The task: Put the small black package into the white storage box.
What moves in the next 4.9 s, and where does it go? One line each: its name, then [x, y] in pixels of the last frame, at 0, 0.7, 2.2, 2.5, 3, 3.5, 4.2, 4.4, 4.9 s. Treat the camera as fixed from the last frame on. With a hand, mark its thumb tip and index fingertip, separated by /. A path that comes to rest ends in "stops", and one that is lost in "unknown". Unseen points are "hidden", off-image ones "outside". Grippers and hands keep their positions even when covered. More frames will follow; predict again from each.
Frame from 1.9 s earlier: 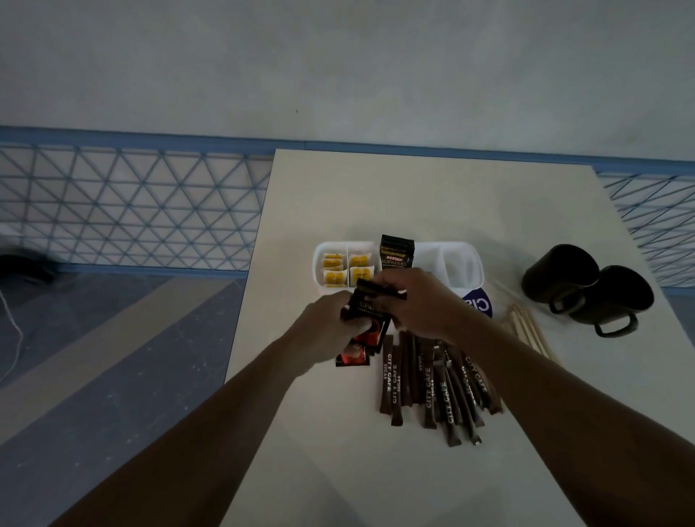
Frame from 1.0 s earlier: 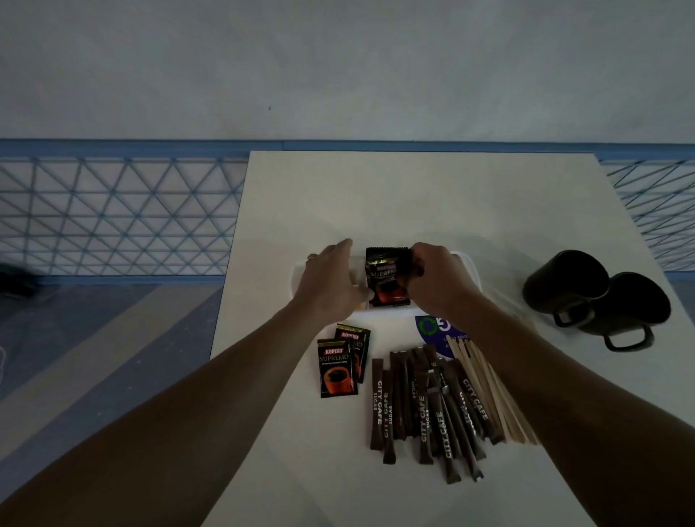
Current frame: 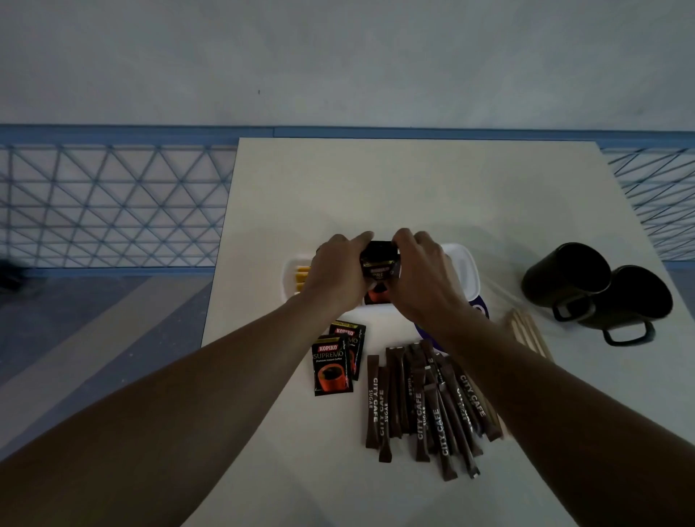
small black coffee packets: [337, 360] [337, 360] [337, 360] [337, 360] [341, 353] [349, 335] [384, 253] [381, 261] [381, 270]
left hand: [374, 279]/[371, 227] [378, 275]/[370, 229] [337, 278]/[338, 282] [317, 345]/[307, 328] [334, 374]/[317, 334] [332, 332]/[332, 327] [363, 263]/[368, 261] [365, 272]/[368, 268] [371, 279]/[364, 277]
right hand: [387, 274]/[397, 249] [377, 284]/[381, 232] [358, 299]/[355, 294] [334, 356]/[352, 328] [328, 359]/[345, 314] [341, 332]/[339, 311] [391, 268]/[391, 261] [396, 276]/[393, 275] [399, 280]/[401, 284]

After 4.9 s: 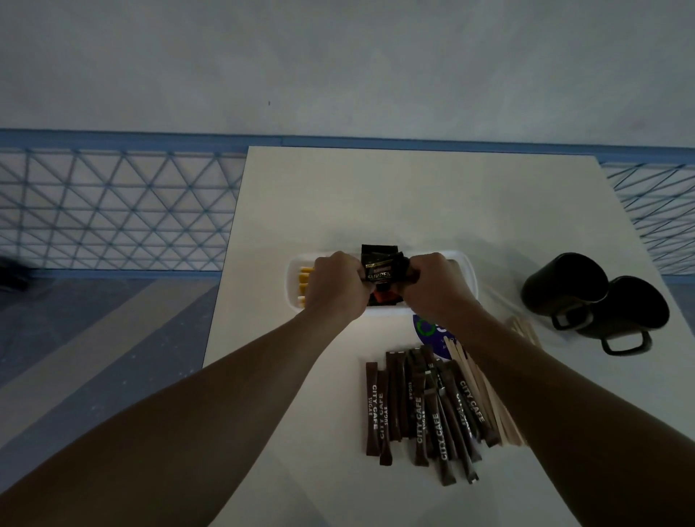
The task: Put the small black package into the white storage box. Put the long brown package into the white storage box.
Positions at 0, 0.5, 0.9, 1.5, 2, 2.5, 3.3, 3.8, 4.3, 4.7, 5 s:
small black coffee packets: [383, 276] [384, 277] [383, 278] [380, 284] [378, 287] [380, 285] [385, 291] stops
bunch of long brown sachets: [382, 412] [382, 412] [382, 412] [382, 412] [382, 412] [382, 412] [382, 412] [383, 410] [382, 373] [378, 370] [361, 365]
bunch of long brown sachets: [438, 420] [438, 420] [438, 420] [438, 420] [438, 420] [438, 420] [438, 420] [437, 429] [424, 397] [425, 382] [438, 382]
left hand: [374, 284]/[367, 282] [369, 279]/[369, 279] [371, 286]/[367, 275] [370, 249]/[371, 238] [367, 249]/[374, 251] [381, 268]/[371, 248] [371, 278]/[364, 274] [392, 403]/[360, 391] [399, 403]/[368, 373] [378, 404]/[367, 375] [366, 383]/[358, 374]
right hand: [401, 286]/[403, 289] [384, 293]/[403, 293] [381, 291]/[405, 273] [388, 275]/[381, 266] [394, 282]/[384, 267] [396, 266]/[393, 259] [416, 297]/[414, 297] [412, 395]/[435, 396] [410, 414]/[431, 404] [420, 393]/[426, 398] [425, 376]/[426, 378]

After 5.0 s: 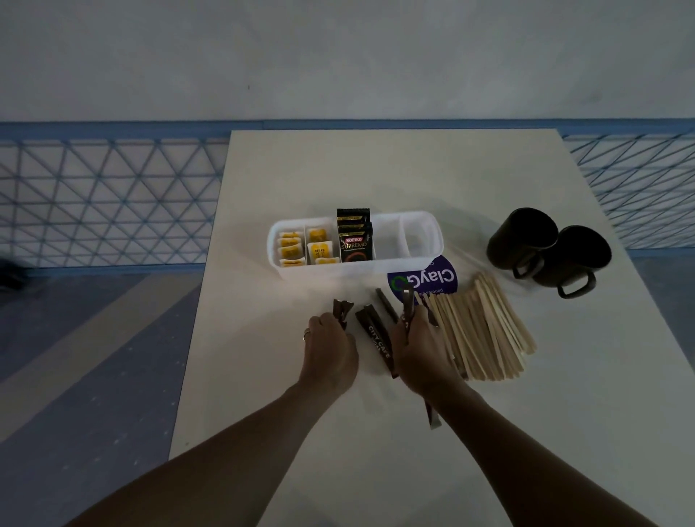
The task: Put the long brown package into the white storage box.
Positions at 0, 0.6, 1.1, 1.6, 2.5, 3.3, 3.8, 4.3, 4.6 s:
bunch of long brown sachets: [341, 319] [344, 280] [367, 188] [380, 184] [374, 224] [377, 217] [379, 227] [378, 233] [379, 233]
bunch of long brown sachets: [412, 331] [413, 285] [438, 167] [440, 161] [398, 194] [387, 218] [395, 233] stops
left hand: [343, 329]/[336, 323] [364, 264]/[357, 266] [393, 153]/[387, 195] [404, 163]/[397, 187] [364, 153]/[368, 166] [389, 165]/[386, 171] [375, 208]/[361, 187] [381, 208]/[378, 197] [374, 207]/[376, 190]
right hand: [395, 320]/[397, 322] [399, 276]/[390, 282] [420, 143]/[419, 171] [430, 133]/[422, 159] [386, 177]/[384, 187] [370, 210]/[383, 205] [404, 220]/[403, 193] [403, 206]/[394, 195] [395, 220]/[393, 215]

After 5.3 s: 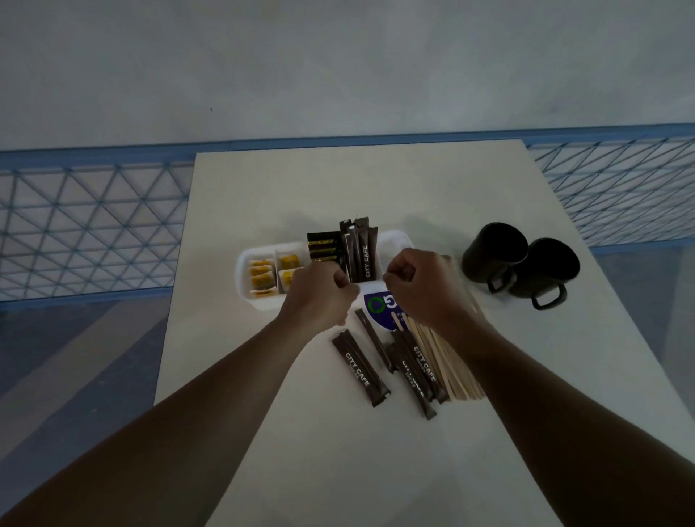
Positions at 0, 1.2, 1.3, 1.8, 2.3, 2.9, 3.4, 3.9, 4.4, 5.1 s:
few long brown sachets: [361, 368] [340, 338] [339, 332] [369, 327] [355, 316] [349, 227] [359, 243] [357, 253] stops
few long brown sachets: [418, 369] [402, 355] [404, 351] [419, 340] [411, 309] [397, 228] [389, 234] [376, 256] stops
single long brown sachet: [375, 340] [375, 340] [375, 340] [372, 323] [356, 321] [350, 224] hidden hidden hidden hidden
left hand: [355, 284]/[349, 292] [337, 352]/[329, 341] [339, 348]/[330, 335] [375, 337]/[361, 330] [365, 307]/[364, 302] [359, 222]/[366, 219] [366, 233]/[362, 220] [348, 234]/[340, 207] [371, 254]/[339, 212] [355, 242]/[345, 210]
right hand: [393, 272]/[389, 274] [398, 365]/[404, 355] [397, 358]/[403, 353] [411, 319]/[409, 328] [403, 290]/[396, 291] [395, 222]/[385, 215] [376, 225]/[369, 230] [383, 230]/[380, 222] [382, 256]/[379, 235] [376, 249]/[378, 238]

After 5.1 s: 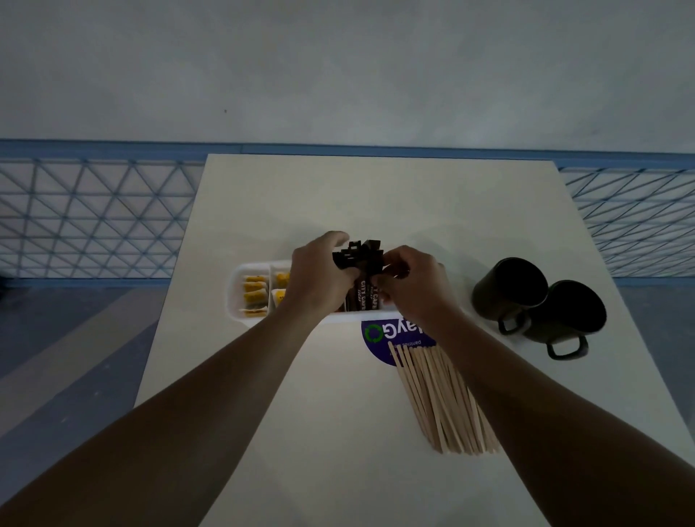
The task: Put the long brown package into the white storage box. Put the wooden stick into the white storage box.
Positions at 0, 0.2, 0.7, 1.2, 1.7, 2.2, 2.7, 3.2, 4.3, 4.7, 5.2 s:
bunch of wooden stir sticks: [416, 398] [416, 398] [416, 398] [420, 387] [411, 392] [397, 379] [410, 329] [390, 229] [387, 266] [388, 269] [395, 276]
bunch of wooden stir sticks: [493, 401] [493, 401] [493, 401] [505, 391] [507, 393] [495, 382] [474, 326] [439, 230] [404, 247] [399, 266] [404, 276]
left hand: [354, 266]/[346, 231] [357, 262]/[345, 227] [417, 351]/[403, 344] [436, 388]/[401, 358] [411, 387]/[400, 371] [407, 377]/[401, 377] [428, 306]/[435, 326] [394, 218]/[405, 218] [379, 231]/[377, 217] [372, 221]/[377, 210] [415, 270]/[413, 276]
right hand: [376, 275]/[379, 262] [391, 279]/[398, 268] [458, 360]/[467, 361] [459, 383]/[482, 374] [473, 380]/[478, 392] [474, 372]/[472, 374] [458, 310]/[442, 317] [427, 228]/[415, 225] [398, 245]/[393, 246] [404, 252]/[396, 245] [440, 277]/[434, 264]

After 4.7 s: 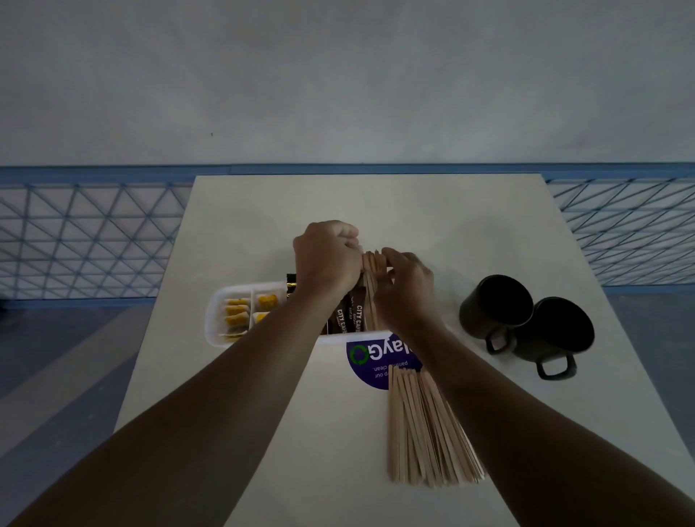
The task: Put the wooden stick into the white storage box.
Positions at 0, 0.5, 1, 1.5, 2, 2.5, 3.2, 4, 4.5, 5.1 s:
bunch of wooden stir sticks: [400, 425] [400, 425] [401, 426] [400, 425] [399, 423] [395, 419] [377, 387] [360, 248] [374, 269] [371, 287]
bunch of wooden stir sticks: [470, 421] [470, 421] [470, 398] [467, 400] [463, 398] [460, 399] [441, 379] [413, 259] [408, 264] [385, 279]
left hand: [350, 241]/[355, 230] [392, 291]/[391, 297] [413, 409]/[388, 376] [402, 403]/[389, 383] [410, 403]/[391, 384] [386, 408]/[388, 395] [381, 396]/[381, 388] [367, 235]/[384, 238] [383, 258]/[389, 258] [368, 248]/[367, 235]
right hand: [385, 271]/[378, 263] [420, 297]/[415, 283] [431, 405]/[464, 385] [445, 407]/[453, 418] [437, 401]/[454, 414] [434, 395]/[454, 407] [435, 380]/[426, 386] [408, 269]/[395, 253] [396, 270]/[391, 261] [382, 271]/[378, 268]

